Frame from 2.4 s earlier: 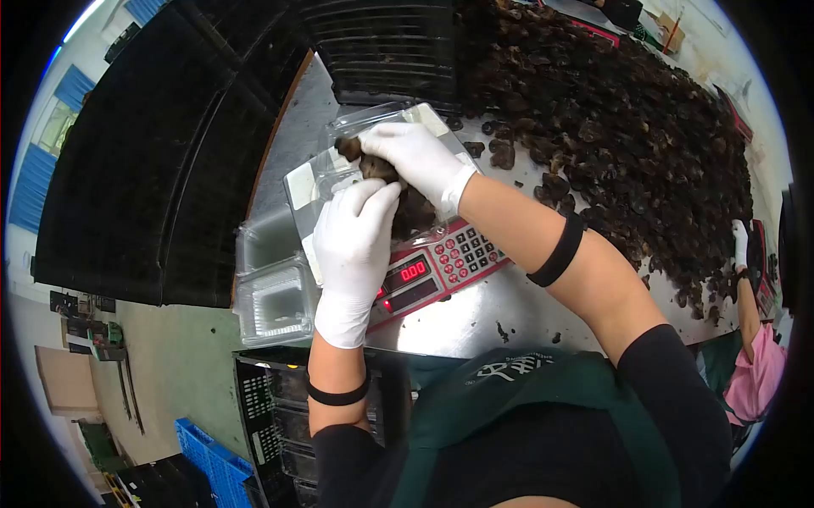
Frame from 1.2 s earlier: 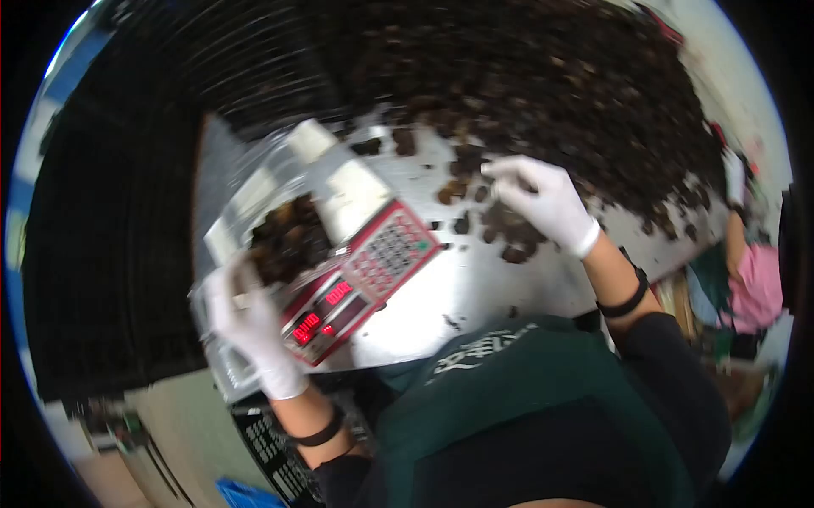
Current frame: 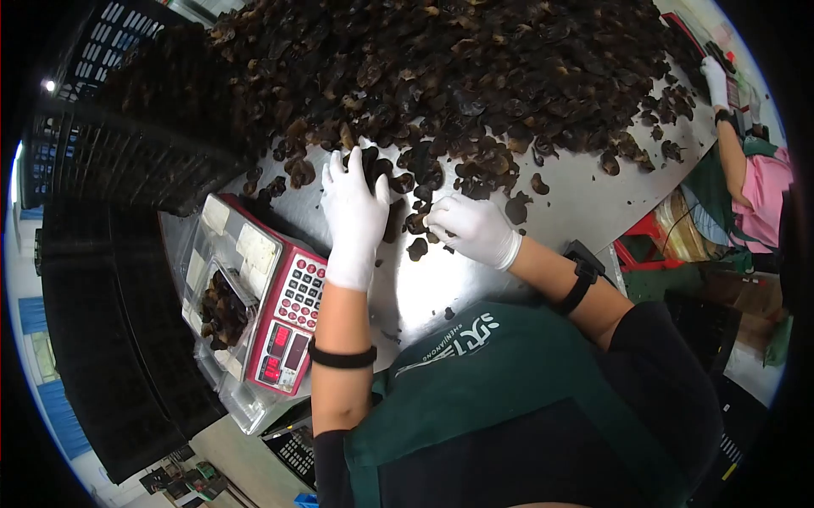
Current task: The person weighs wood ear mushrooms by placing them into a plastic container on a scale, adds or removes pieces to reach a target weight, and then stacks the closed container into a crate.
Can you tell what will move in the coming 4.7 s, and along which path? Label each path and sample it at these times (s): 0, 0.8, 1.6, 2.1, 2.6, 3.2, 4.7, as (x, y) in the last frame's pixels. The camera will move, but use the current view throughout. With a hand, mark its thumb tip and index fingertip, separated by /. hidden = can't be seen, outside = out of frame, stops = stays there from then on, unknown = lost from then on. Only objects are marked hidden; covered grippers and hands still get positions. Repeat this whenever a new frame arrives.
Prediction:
handful of wood ear mushrooms: (370, 169) (324, 212) (212, 330) hidden hidden hidden hidden
small bunch of wood ear mushrooms: hidden (470, 103) (246, 232) (207, 327) hidden hidden hidden
light brown wood ear mushroom: (351, 209) (351, 209) (351, 209) (351, 209) (351, 209) (351, 209) (326, 212)
left hand: (376, 180)/(356, 153) (313, 206)/(325, 179) (198, 338)/(187, 320) (190, 369)/(169, 349) (155, 362)/(142, 349) (185, 296)/(180, 284) (214, 286)/(209, 279)
right hand: (437, 224)/(434, 221) (471, 97)/(464, 92) (254, 236)/(254, 225) (218, 337)/(194, 321) (291, 243)/(290, 239) (244, 296)/(259, 306) (310, 213)/(312, 206)

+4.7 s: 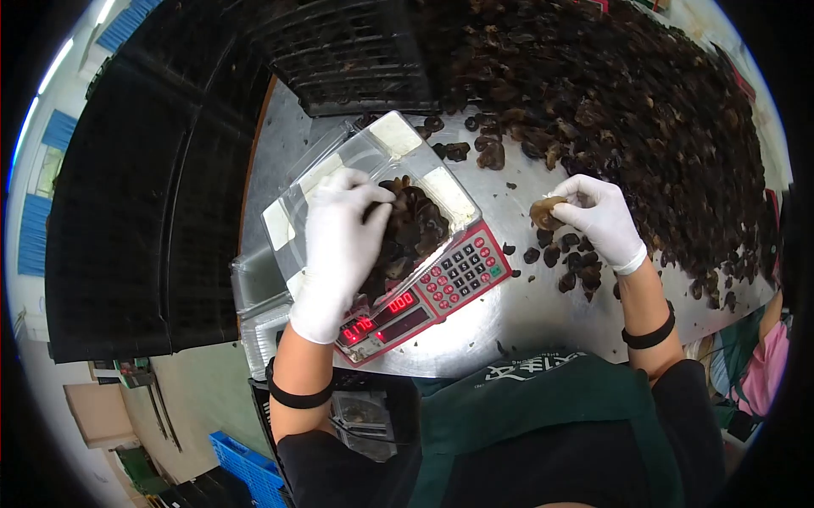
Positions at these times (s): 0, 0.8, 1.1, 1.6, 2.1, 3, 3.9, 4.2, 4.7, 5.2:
clear plastic clamshell container: (388, 222) (388, 222) (388, 222) (388, 222) (388, 222) (388, 222) (388, 222) (378, 224) (379, 240) (419, 269)
light brown wood ear mushroom: (547, 212) (671, 281) (637, 329) (565, 328) hidden hidden hidden hidden hidden hidden
dark round wood ear mushroom: hidden hidden hidden hidden (615, 233) (563, 275) hidden hidden hidden hidden
left hand: (384, 210)/(383, 199) (634, 350)/(646, 325) (629, 338)/(634, 312) (568, 334)/(568, 325) (602, 236)/(619, 222) (558, 267)/(562, 263) (251, 215)/(244, 205) (286, 191)/(259, 177) (350, 323)/(324, 287) (395, 342)/(351, 305)
right hand: (555, 208)/(552, 202) (681, 285)/(683, 277) (652, 335)/(652, 331) (603, 330)/(601, 299) (675, 359)/(674, 341) (625, 298)/(622, 289) (530, 251)/(519, 237) (466, 203)/(455, 205) (453, 217)/(440, 206) (505, 271)/(491, 240)

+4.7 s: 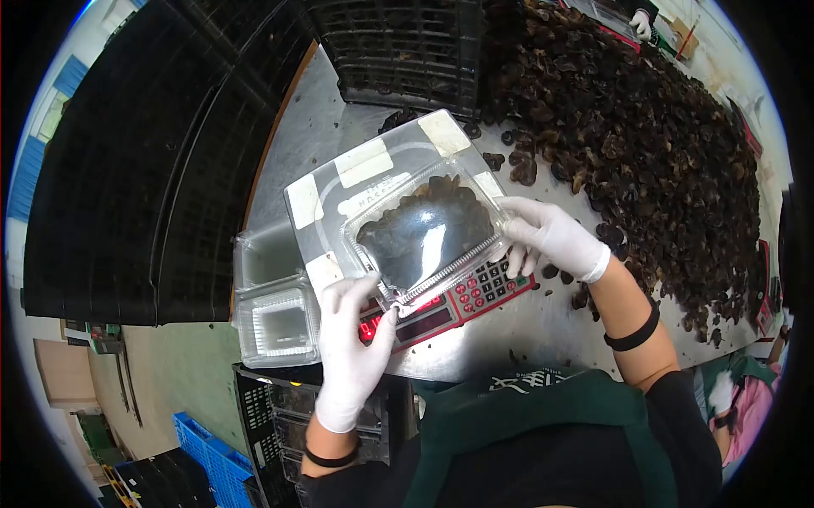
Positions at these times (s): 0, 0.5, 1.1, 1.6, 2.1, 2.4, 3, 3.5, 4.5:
clear plastic clamshell container: (425, 231) (458, 267) (450, 239) (432, 214) stops
small dark wood ear mushroom: hidden hidden hidden hidden hidden (392, 213) (549, 288) (597, 341) (584, 356)
left hand: (382, 314)/(364, 272) (429, 338)/(382, 296) (410, 319)/(368, 276) (382, 206)/(382, 190) (404, 207)/(407, 189) (411, 212)/(406, 193) (552, 296)/(549, 267) (572, 334)/(588, 326) (562, 346)/(575, 343)
right hand: (507, 219)/(488, 207) (542, 278)/(530, 248) (541, 257)/(522, 226) (530, 226)/(527, 194) (534, 236)/(531, 208) (553, 240)/(549, 212) (595, 304)/(595, 279) (609, 349)/(620, 335) (604, 359)/(614, 352)

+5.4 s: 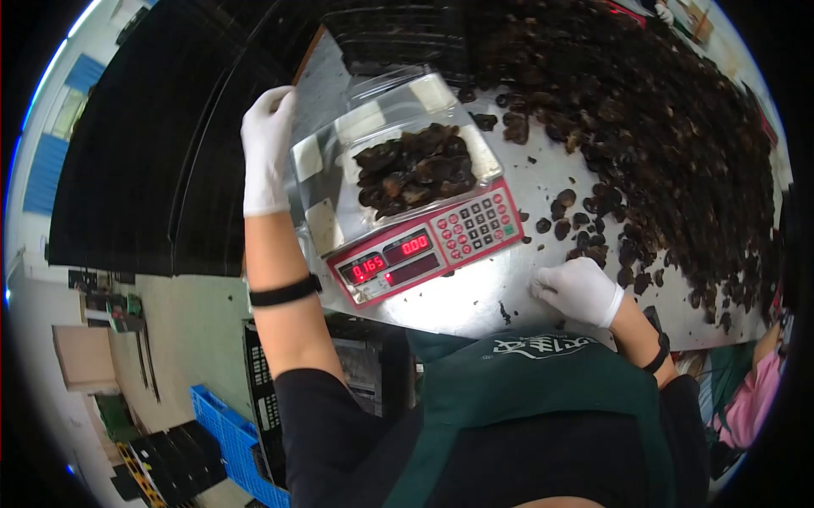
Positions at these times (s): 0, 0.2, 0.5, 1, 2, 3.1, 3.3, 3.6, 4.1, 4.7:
clear plastic clamshell container: (410, 160) (410, 160) (406, 162) (410, 166) (471, 275) (358, 477) (326, 476) hidden hidden hidden
clear plastic clamshell container: hidden hidden hidden hidden hidden hidden hidden hidden (265, 221) (268, 172)
left hand: (297, 95)/(298, 92) (335, 106)/(322, 98) (325, 118)/(320, 87) (363, 215)/(349, 182) (427, 344)/(392, 300) (361, 480)/(354, 485) (328, 436)/(323, 438) (297, 266)/(288, 263) (297, 243)/(292, 248) (289, 217)/(279, 204)
right hand: (542, 292)/(543, 286) (530, 279)/(545, 279) (508, 189)/(497, 181) (482, 177)/(469, 151) (548, 280)/(527, 231) (484, 306)/(463, 290) (512, 299)/(494, 288) (551, 312)/(547, 310) (601, 316)/(601, 319) (607, 312)/(604, 313)

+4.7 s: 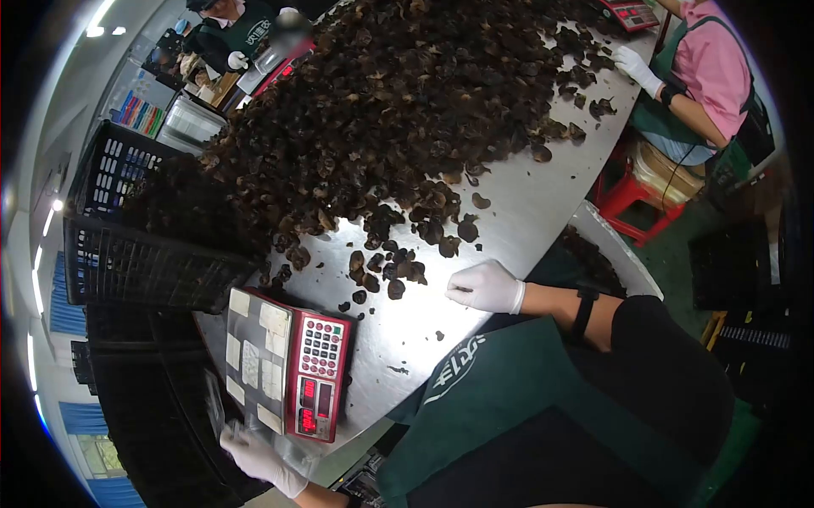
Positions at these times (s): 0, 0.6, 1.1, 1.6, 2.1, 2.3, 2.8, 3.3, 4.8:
clear plastic clamshell container: (235, 409) (268, 380) (266, 384) (266, 384) (266, 384) (265, 383) (259, 375) (253, 372) (253, 372)
large handful of wood ear mushrooms: hidden hidden hidden hidden (357, 189) (352, 186) (338, 223) (305, 282) (256, 392)
left hand: (238, 431)/(231, 429) (319, 369)/(296, 351) (396, 339)/(390, 322) (397, 340)/(390, 324) (313, 412)/(297, 396) (279, 436)/(255, 420) (289, 394)/(270, 382) (272, 367)/(251, 355) (258, 384)/(263, 389)
right hand: (451, 293)/(455, 292) (429, 217)/(409, 177) (400, 190)/(403, 182) (336, 216)/(321, 189) (343, 184)/(343, 177) (331, 181)/(333, 180) (298, 195)/(292, 214) (259, 255)/(257, 289) (224, 388)/(243, 376)

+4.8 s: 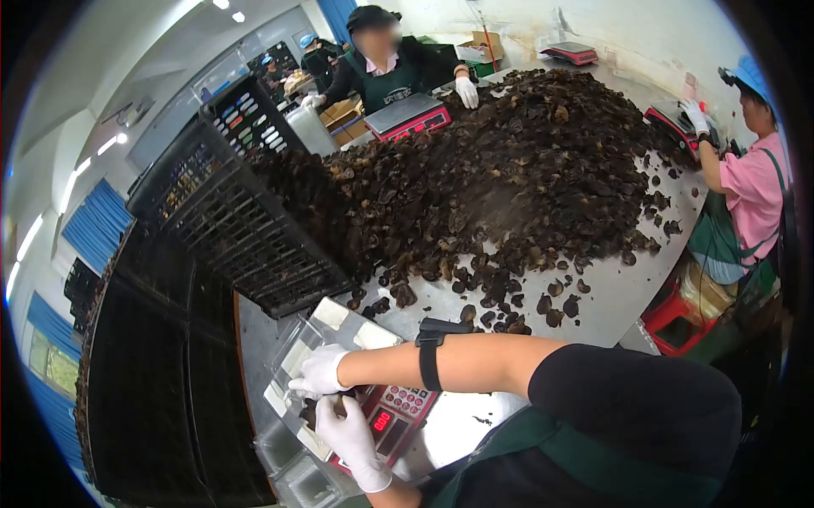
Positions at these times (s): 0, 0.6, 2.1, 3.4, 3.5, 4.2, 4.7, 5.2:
large handful of wood ear mushrooms: (323, 406) (334, 388) stops
left hand: (341, 397)/(342, 404) (424, 383)/(413, 373) (511, 379)/(505, 358) (317, 397)/(311, 390) (316, 398)/(311, 391) unknown
right hand: (293, 389)/(316, 385) (428, 379)/(423, 372) (659, 281)/(659, 282) (529, 315)/(516, 301) (528, 314)/(515, 301) unknown

